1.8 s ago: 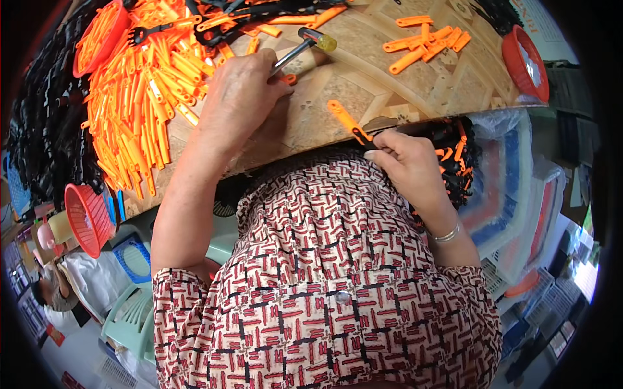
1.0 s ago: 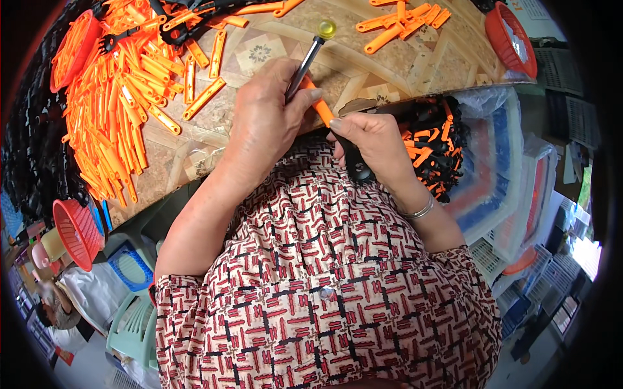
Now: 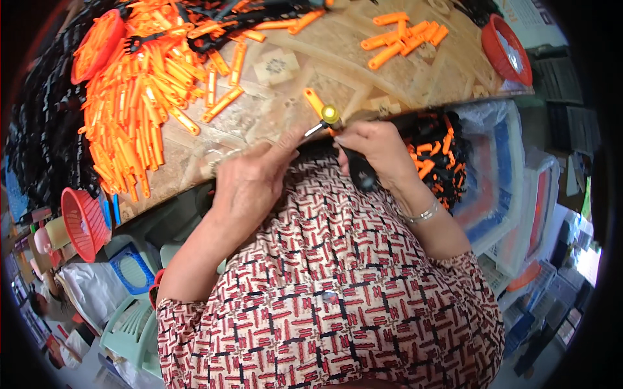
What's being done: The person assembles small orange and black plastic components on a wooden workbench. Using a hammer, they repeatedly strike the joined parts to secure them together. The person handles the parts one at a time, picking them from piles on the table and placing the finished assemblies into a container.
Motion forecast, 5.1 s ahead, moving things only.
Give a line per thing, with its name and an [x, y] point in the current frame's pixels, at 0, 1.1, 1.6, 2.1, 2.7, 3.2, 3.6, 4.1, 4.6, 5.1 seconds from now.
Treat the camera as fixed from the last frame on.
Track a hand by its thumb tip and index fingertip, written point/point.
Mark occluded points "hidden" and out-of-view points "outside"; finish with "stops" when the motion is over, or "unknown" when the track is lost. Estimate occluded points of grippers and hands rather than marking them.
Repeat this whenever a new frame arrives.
small hammer with yellow and black head: [311, 131] [229, 78] [233, 68] [313, 79] [318, 78] [261, 48] [308, 80] [310, 78] [304, 121] [293, 103]
black pasta server with orange handle: hidden outside [331, 98] [324, 107] [323, 105] [322, 106] [319, 105] [318, 104] [350, 124] [343, 117]
orange handle cover: [223, 104] [235, 98] [269, 99] [305, 102] [305, 104] [289, 103] [299, 104] [305, 103] [322, 112] [319, 104]
left hand: [286, 157]/[301, 130] [225, 107]/[222, 97] [228, 95]/[223, 92] [293, 102]/[292, 93] [294, 98]/[297, 88] [258, 73]/[258, 67] [295, 102]/[290, 89] [299, 99]/[294, 88] [267, 143]/[282, 119] [271, 138]/[278, 104]
right hand: [336, 136]/[337, 149] outside [343, 109]/[343, 90] [332, 116]/[336, 100] [330, 111]/[324, 96] [337, 123]/[325, 101] [335, 121]/[323, 102] [340, 115]/[321, 98] [364, 138]/[355, 123] [356, 132]/[350, 120]

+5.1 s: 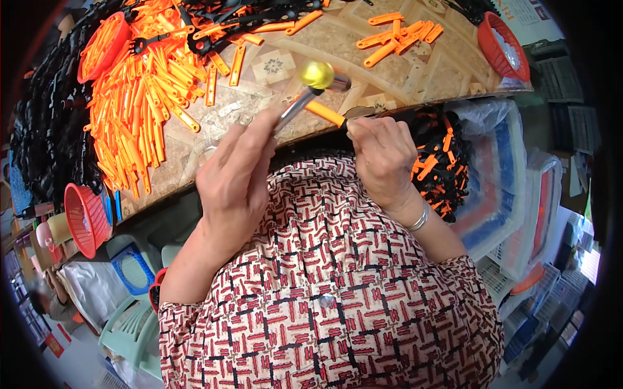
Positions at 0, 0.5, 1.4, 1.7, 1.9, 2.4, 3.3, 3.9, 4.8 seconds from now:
small hammer with yellow and black head: [295, 108] [231, 82] [193, 99] [197, 96] [202, 103] [256, 58] [221, 76] [215, 79] [222, 69]
black pasta server with orange handle: [348, 124] [438, 136] hidden hidden hidden hidden hidden hidden hidden
orange handle cover: [323, 111] [419, 117] hidden hidden hidden hidden hidden hidden hidden
black pasta server without handle: hidden hidden hidden hidden outside [327, 77] [334, 67] [332, 46] [327, 15]
black pasta server with orange handle: hidden hidden hidden hidden hidden [264, 10] [264, 10] [262, 7] [359, 95]
orange handle cover: hidden hidden hidden hidden hidden hidden [251, 104] [245, 106] [262, 91]
left hand: [272, 144]/[279, 109] [229, 111]/[222, 86] [198, 121]/[202, 109] [204, 114]/[209, 105] [216, 112]/[214, 107] [254, 73]/[241, 69] [241, 95]/[233, 85] [234, 94]/[229, 87] [247, 88]/[239, 77]
right hand: [361, 140]/[355, 127] [441, 142]/[442, 132] [261, 27]/[240, 4] [260, 7]/outside outside [332, 85]/[331, 66] [335, 71]/[331, 59] [303, 17]/[304, 7] [368, 108]/[366, 89]

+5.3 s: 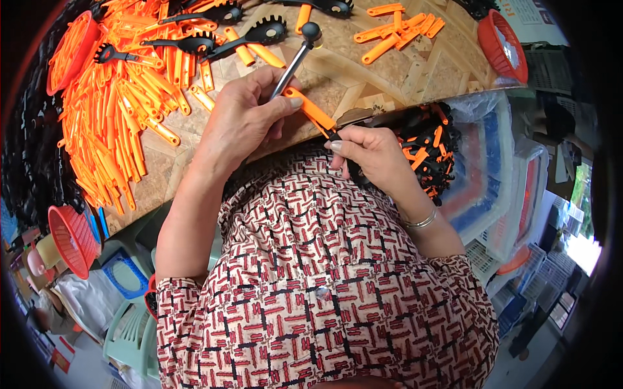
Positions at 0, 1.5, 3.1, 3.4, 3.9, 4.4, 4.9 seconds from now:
small hammer with yellow and black head: [291, 70] [283, 121] [179, 94] [114, 117] [125, 126] [223, 93] [287, 92]
black pasta server with orange handle: hidden hidden [197, 19] [197, 19] [192, 13] [316, 52] [331, 136]
orange handle cover: [203, 98] [203, 98] [203, 98] [203, 98] [203, 98] [212, 114] [287, 119]
left hand: [301, 101]/[296, 91] [247, 156]/[264, 127] [179, 124]/[173, 106] [134, 124]/[135, 108] [146, 137]/[137, 114] [201, 108]/[202, 90] [271, 130]/[273, 113]
right hand: [331, 145]/[328, 152] [318, 127]/[319, 147] [381, 31]/[380, 24] [377, 5]/outside [194, 19]/[203, 7] [329, 63]/[326, 71] [331, 140]/[326, 152]

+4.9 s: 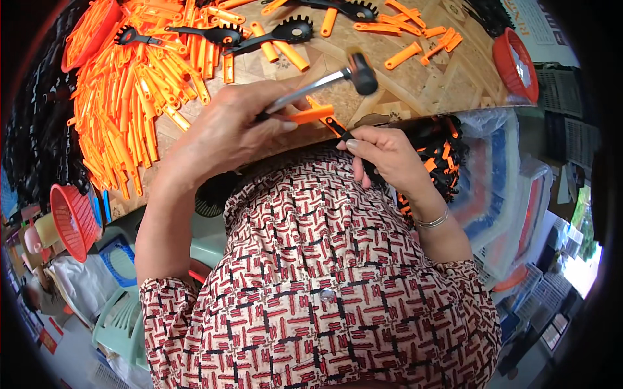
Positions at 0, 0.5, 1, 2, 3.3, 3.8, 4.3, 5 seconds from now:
small hammer with yellow and black head: [310, 88] [337, 85] [341, 84] [283, 123] [212, 108] [148, 70] [157, 70] [305, 56]
orange handle cover: [310, 115] [326, 123] [328, 111] [324, 115] hidden hidden hidden hidden
black pasta server with orange handle: hidden hidden hidden hidden outside outside outside [353, 142]
orange handle cover: hidden hidden hidden hidden [186, 133] [179, 97] [216, 95] [330, 111]
left hand: [290, 125]/[293, 108] [312, 108]/[311, 101] [310, 95]/[314, 72] [238, 161]/[257, 132] [191, 134]/[188, 122] [191, 95]/[182, 75] [204, 88]/[204, 74] [322, 100]/[319, 93]
right hand: [347, 142]/[340, 153] [343, 143]/[338, 154] [343, 126]/[345, 154] [337, 137]/[331, 152] outside outside outside [354, 144]/[351, 155]

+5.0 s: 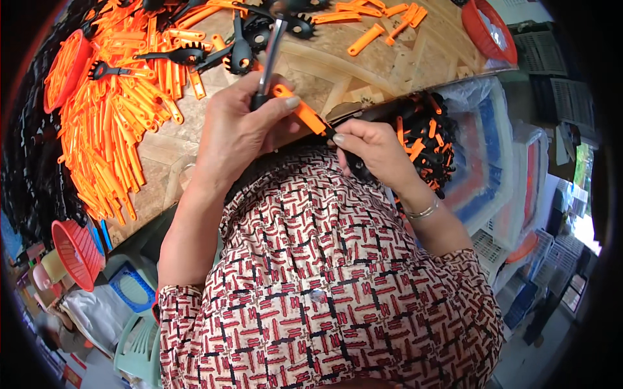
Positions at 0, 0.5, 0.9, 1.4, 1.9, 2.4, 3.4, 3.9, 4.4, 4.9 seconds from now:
small hammer with yellow and black head: [270, 58] [289, 61] [288, 65] [284, 71] [292, 72] [256, 108] [150, 116] [109, 153] [156, 128] [229, 103]
black pasta server with orange handle: [164, 55] [164, 55] [164, 55] [164, 55] [164, 55] [164, 55] [164, 55] [162, 49] [248, 60] [305, 147]
left hand: [293, 99]/[290, 92] [299, 99]/[287, 97] [292, 100]/[278, 100] [288, 102]/[273, 100] [293, 102]/[282, 78] [223, 158]/[229, 122] [156, 155]/[152, 131] [139, 162]/[134, 152] [164, 151]/[158, 144] [186, 125]/[191, 103]
right hand: [335, 138]/[334, 149] [325, 127]/[321, 143] [317, 124]/[321, 147] [322, 120]/[316, 145] [317, 126]/[320, 150] [315, 125]/[318, 149] [434, 119]/[435, 114] [176, 53]/[186, 40] [282, 65]/[280, 63] [317, 151]/[312, 152]

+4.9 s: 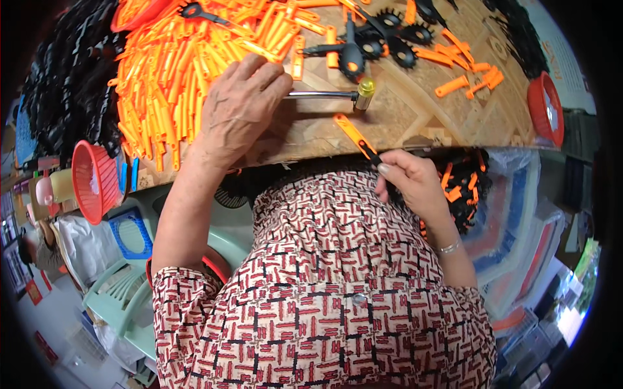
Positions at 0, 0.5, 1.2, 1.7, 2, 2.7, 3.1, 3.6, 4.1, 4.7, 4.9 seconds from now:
small hammer with yellow and black head: [319, 94] [319, 71] [317, 69] [315, 98] [323, 125] [244, 83] [248, 66] [326, 24] [373, 62] stops
black pasta server with orange handle: [376, 160] [375, 163] [380, 163] [385, 164] [379, 158] [466, 176] hidden hidden hidden hidden hidden
orange handle cover: hidden [353, 135] [356, 129] [359, 129] [355, 126] [445, 161] hidden hidden hidden hidden hidden
black pasta server with orange handle: [350, 35] [350, 35] [350, 35] [350, 35] [350, 35] [350, 35] [360, 24] [413, 38] [393, 157] [389, 158] [384, 158]
left hand: [268, 98]/[283, 80] [341, 118]/[338, 114] [345, 109]/[341, 108] [299, 139]/[296, 106] [288, 157]/[302, 128] [242, 120]/[242, 96] [268, 95]/[261, 85] [314, 51]/[288, 44] [381, 108]/[373, 96] [372, 108]/[363, 96] [368, 106]/[359, 96]
right hand: [380, 167]/[374, 166] [373, 164]/[365, 166] [372, 150]/[367, 169] [376, 148]/[378, 174] [369, 140]/[371, 167] [465, 170]/[466, 175] [358, 36]/[369, 29] [419, 43]/[417, 50] [390, 162]/[384, 164] [433, 167]/[425, 163] [463, 170]/[467, 173]

